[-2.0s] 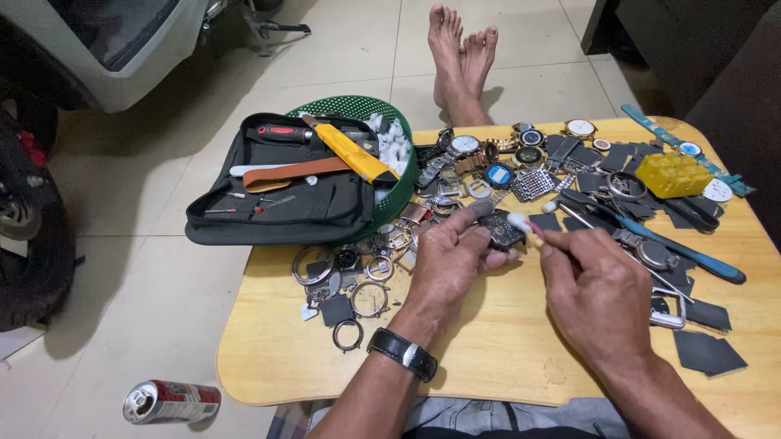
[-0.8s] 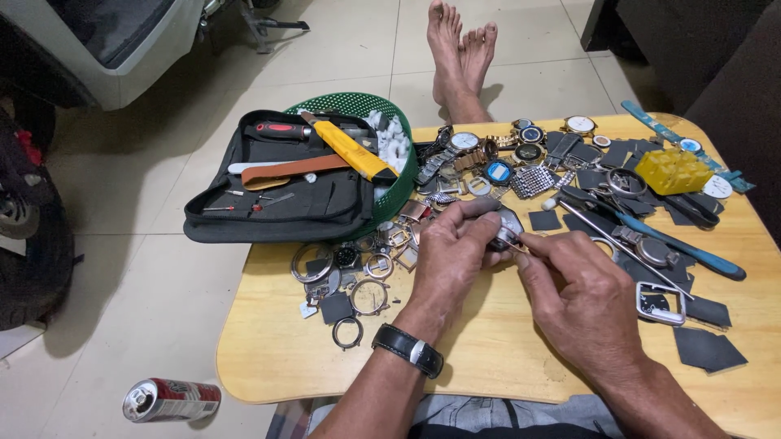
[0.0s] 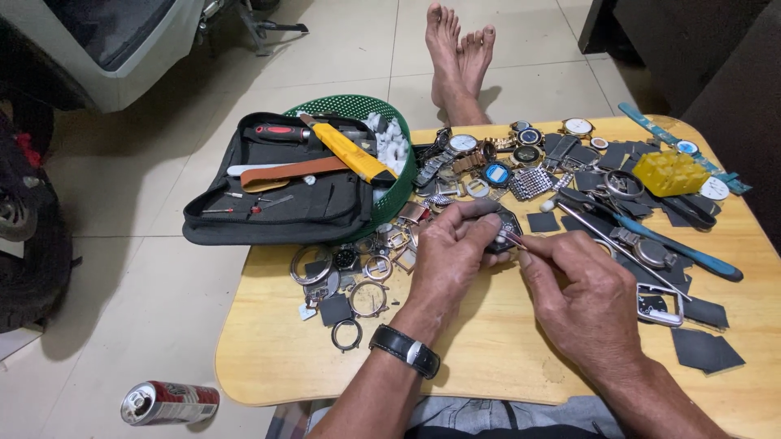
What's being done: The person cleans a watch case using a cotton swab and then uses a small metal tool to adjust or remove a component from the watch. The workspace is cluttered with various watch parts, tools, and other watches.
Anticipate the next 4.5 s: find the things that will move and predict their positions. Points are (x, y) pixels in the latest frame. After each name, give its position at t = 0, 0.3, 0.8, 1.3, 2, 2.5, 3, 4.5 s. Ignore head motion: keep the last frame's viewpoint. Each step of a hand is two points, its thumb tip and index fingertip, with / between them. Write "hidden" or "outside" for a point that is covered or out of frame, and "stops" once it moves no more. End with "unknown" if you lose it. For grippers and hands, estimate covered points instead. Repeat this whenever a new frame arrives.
pink tweezers: (517, 243) (524, 230) (522, 236) (535, 226) (525, 244) (536, 232) (533, 226) (534, 225)
white cotton wad: (503, 233) (505, 222) (502, 227) (516, 215) (505, 229) (518, 220) stops
left hand: (493, 223)/(496, 210) (485, 236)/(484, 203) (487, 236)/(478, 200) (493, 237)/(482, 201) (492, 232)/(488, 201) (492, 236)/(484, 199) (493, 239)/(488, 202) (494, 238)/(495, 201)
right hand: (529, 258)/(520, 243) (542, 251)/(537, 241) (538, 257)/(532, 247) (547, 243)/(546, 234) (538, 262)/(534, 254) (550, 253)/(547, 246) (544, 245)/(541, 237) (545, 243)/(541, 236)

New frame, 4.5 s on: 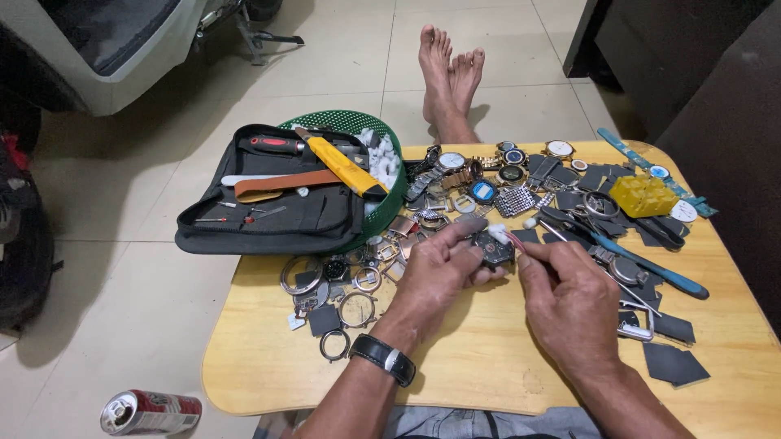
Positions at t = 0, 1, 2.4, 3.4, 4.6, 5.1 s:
black watch case: (493, 246) (480, 239) (488, 241) (489, 243) hidden (466, 230)
pink tweezers: (516, 243) (514, 244) (502, 247) (519, 238) (420, 167) (486, 202)
white cotton wad: (499, 233) (498, 237) (485, 237) (504, 230) (402, 167) hidden
left hand: (479, 254)/(480, 219) (472, 247)/(467, 215) (476, 246)/(472, 214) (475, 250)/(473, 218) (456, 237)/(451, 211) (449, 237)/(447, 211)
right hand: (526, 261)/(523, 253) (526, 266)/(523, 256) (515, 266)/(510, 260) (530, 257)/(529, 251) (432, 177)/(428, 170) (492, 226)/(486, 211)

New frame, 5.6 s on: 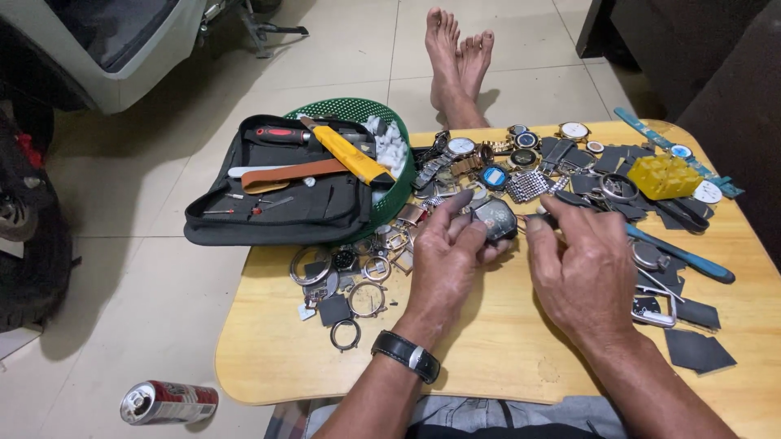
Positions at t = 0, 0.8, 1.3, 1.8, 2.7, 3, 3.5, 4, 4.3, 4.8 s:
black watch case: (494, 219) (617, 132) (615, 140) stops
pink tweezers: (527, 219) (538, 241) (538, 241) (565, 215) hidden hidden hidden hidden (583, 231) (583, 231)
dark sandpaper piece: hidden (504, 233) (504, 233) (504, 233) (504, 233) (504, 233) (504, 233) (522, 222) (559, 248) (504, 246)
left hand: (480, 225)/(467, 190) (501, 235)/(497, 212) (486, 229)/(485, 214) (484, 242)/(478, 246) (486, 248)/(477, 246) (487, 245)/(477, 250) (480, 241)/(473, 241) (490, 229)/(484, 208) (480, 220)/(482, 219) (498, 258)/(501, 272)
right hand: (538, 224)/(545, 202) (635, 120)/(648, 123) (552, 241)/(564, 247) (584, 230)/(599, 253) (547, 229)/(539, 220) (514, 243)/(530, 225) (527, 249)/(531, 242) (542, 239)/(544, 239) (536, 260)/(534, 259) (511, 256)/(501, 258)

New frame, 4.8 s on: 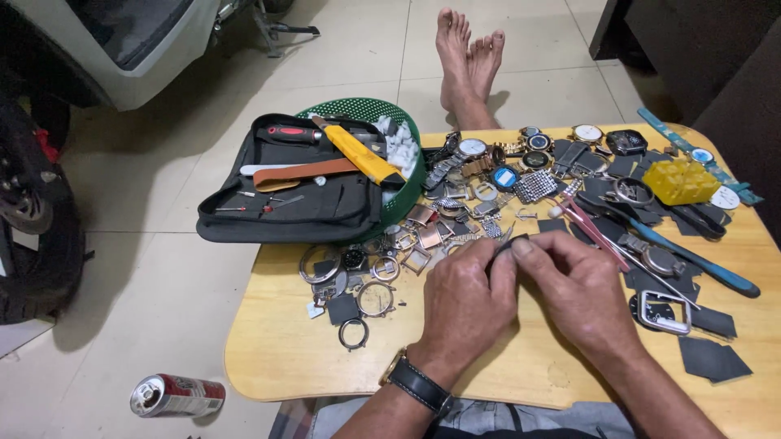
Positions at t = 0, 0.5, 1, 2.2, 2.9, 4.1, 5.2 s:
dark sandpaper piece: (514, 244) (522, 249) (524, 242) (520, 245) (498, 251) (519, 245) (519, 251)
rose-gold metal watch clasp: (430, 237) (431, 236) (432, 235) (427, 224) (491, 263) hidden hidden
left hand: (507, 256)/(509, 271) (443, 235)/(434, 220) (448, 244)/(429, 240) (450, 232)/(433, 243) (480, 246)/(487, 245) (503, 248)/(507, 253) (496, 242)/(502, 252)
right hand: (520, 254)/(509, 256) (532, 246)/(531, 238) (538, 233)/(535, 230) (519, 242)/(523, 226) (502, 245)/(503, 240) (518, 242)/(536, 214) (519, 250)/(531, 217)

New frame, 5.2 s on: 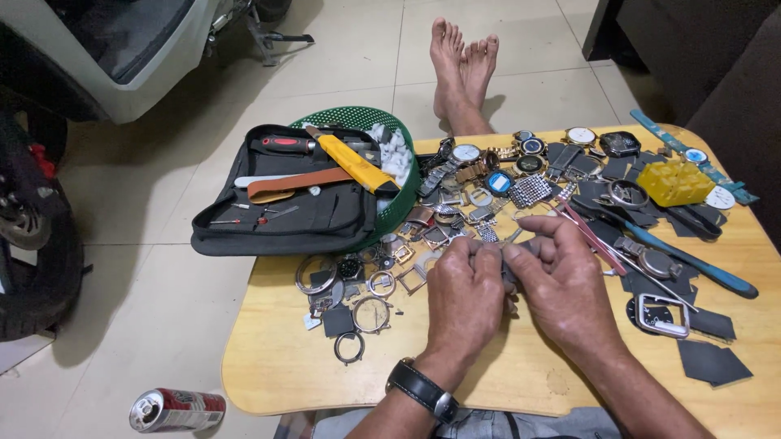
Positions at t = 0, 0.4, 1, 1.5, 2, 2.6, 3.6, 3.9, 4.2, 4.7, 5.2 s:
dark sandpaper piece: (512, 259) (512, 262) (510, 264) (506, 260) (513, 254) (504, 265) (520, 258) (524, 252) (519, 254) (529, 244) (528, 263)
left hand: (490, 249)/(497, 259) (487, 247)/(503, 265) (480, 244)/(497, 261) (480, 245)/(500, 258) (488, 251)/(504, 263) (477, 246)/(497, 256) (481, 251)/(499, 259) (491, 255)/(511, 266) (489, 253)/(500, 255) (502, 259)/(507, 258) (509, 265)/(512, 258)
right hand: (513, 256)/(524, 224) (509, 254)/(520, 230) (510, 254)/(519, 229) (507, 242)/(516, 228) (523, 233)/(534, 230) (515, 240)/(519, 239) (521, 236)/(530, 222) (534, 230)/(541, 218) (523, 232)/(537, 216) (536, 228)/(545, 217) (530, 246)/(532, 224)

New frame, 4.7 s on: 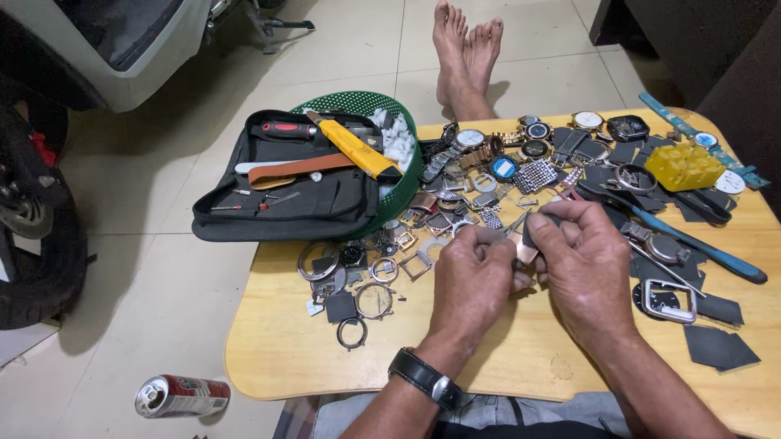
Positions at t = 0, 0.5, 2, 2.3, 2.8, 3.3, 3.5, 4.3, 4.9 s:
dark sandpaper piece: (532, 232) (531, 252) (517, 254) (521, 257) (527, 251) (525, 253) (528, 249) (518, 264) (520, 257)
rose-gold metal watch clasp: (524, 249) (517, 247) (506, 251) (507, 262) (510, 264) (507, 265) (510, 260) (506, 264) (503, 259)
left hand: (504, 248)/(509, 246) (511, 254)/(514, 247) (493, 245)/(503, 238) (488, 238)/(498, 228) (493, 237)/(504, 230) (488, 238)/(495, 225) (490, 239)/(495, 225) (486, 242)/(494, 226) (481, 242)/(484, 224)
right hand: (539, 216)/(548, 205) (533, 234)/(534, 212) (513, 245)/(521, 232) (513, 251)/(530, 221) (516, 245)/(529, 226) (513, 253)/(524, 226) (524, 247)/(534, 223) (513, 248)/(529, 226) (519, 240)/(531, 228)

